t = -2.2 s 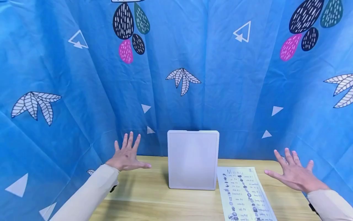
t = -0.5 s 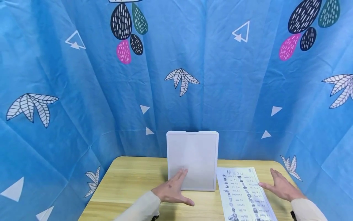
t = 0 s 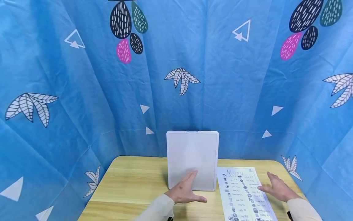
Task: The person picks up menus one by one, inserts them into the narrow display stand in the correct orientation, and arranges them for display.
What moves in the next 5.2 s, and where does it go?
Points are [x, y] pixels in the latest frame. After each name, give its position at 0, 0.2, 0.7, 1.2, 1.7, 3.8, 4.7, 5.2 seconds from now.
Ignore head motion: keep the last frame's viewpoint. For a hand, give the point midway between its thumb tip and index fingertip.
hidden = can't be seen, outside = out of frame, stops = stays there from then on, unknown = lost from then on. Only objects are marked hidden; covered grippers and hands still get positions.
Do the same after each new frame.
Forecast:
white paper menu sheet: [244, 196] [244, 196] [244, 196] [244, 196] [244, 196] [245, 189] [246, 171] [236, 158]
left hand: [200, 185] [204, 187] [212, 191] [219, 196] [223, 198] [221, 184] [219, 163] [208, 152]
right hand: [262, 181] [262, 183] [260, 189] stops

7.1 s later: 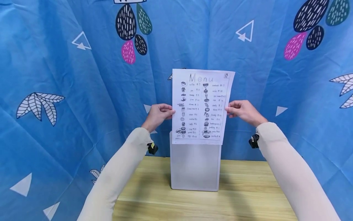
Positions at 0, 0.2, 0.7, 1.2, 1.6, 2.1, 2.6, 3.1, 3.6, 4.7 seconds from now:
white paper menu sheet: [200, 109] [199, 103] [198, 97] [197, 95] [198, 97] [199, 97] [200, 98] [198, 100] [197, 102] [198, 108]
left hand: [172, 110] [171, 105] [170, 98] [169, 97] [170, 98] [171, 98] [172, 99] [170, 102] [170, 105] [171, 110]
right hand: [224, 109] [223, 104] [222, 97] [221, 96] [221, 97] [221, 98] [222, 99] [221, 100] [220, 102] [220, 108]

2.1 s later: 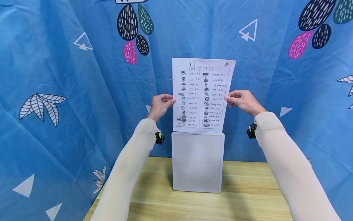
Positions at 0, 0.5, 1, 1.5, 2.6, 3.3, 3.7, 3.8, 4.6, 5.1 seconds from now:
white paper menu sheet: [201, 98] [202, 99] [200, 101] [199, 102] [200, 109] [199, 112] [199, 114] [199, 115] [198, 110] [199, 113]
left hand: [172, 99] [174, 100] [172, 103] [171, 105] [172, 111] [172, 112] [172, 111] [172, 111] [171, 105] [172, 107]
right hand: [224, 98] [225, 100] [223, 101] [222, 103] [222, 109] [222, 113] [221, 115] [221, 115] [220, 106] [224, 87]

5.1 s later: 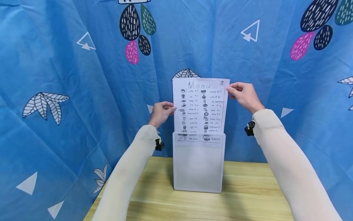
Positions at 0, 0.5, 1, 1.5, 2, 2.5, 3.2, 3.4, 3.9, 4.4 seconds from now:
white paper menu sheet: [200, 113] [200, 115] [200, 118] [200, 120] [200, 123] [200, 126] [200, 129] [200, 130] stops
left hand: [173, 107] [173, 109] [173, 104] [172, 94] [172, 97] [173, 100] [172, 104] [172, 105] [173, 107] [173, 101]
right hand: [225, 88] [226, 87] [226, 90] [225, 92] [225, 96] [226, 100] [225, 104] [225, 105] [225, 108] [224, 104]

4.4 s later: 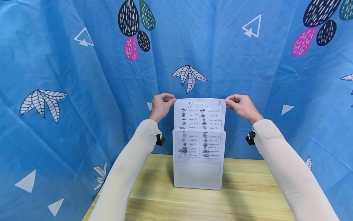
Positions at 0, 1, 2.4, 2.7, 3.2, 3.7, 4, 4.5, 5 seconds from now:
white paper menu sheet: [199, 131] [200, 135] [200, 139] [199, 141] [199, 144] [200, 146] [199, 147] [199, 149] [199, 151]
left hand: [173, 99] [172, 102] [173, 107] [173, 109] [173, 112] [173, 114] [174, 117] [174, 119] [174, 122]
right hand: [224, 102] [225, 105] [225, 111] [224, 113] [224, 115] [224, 118] [224, 119] [222, 121] [222, 123]

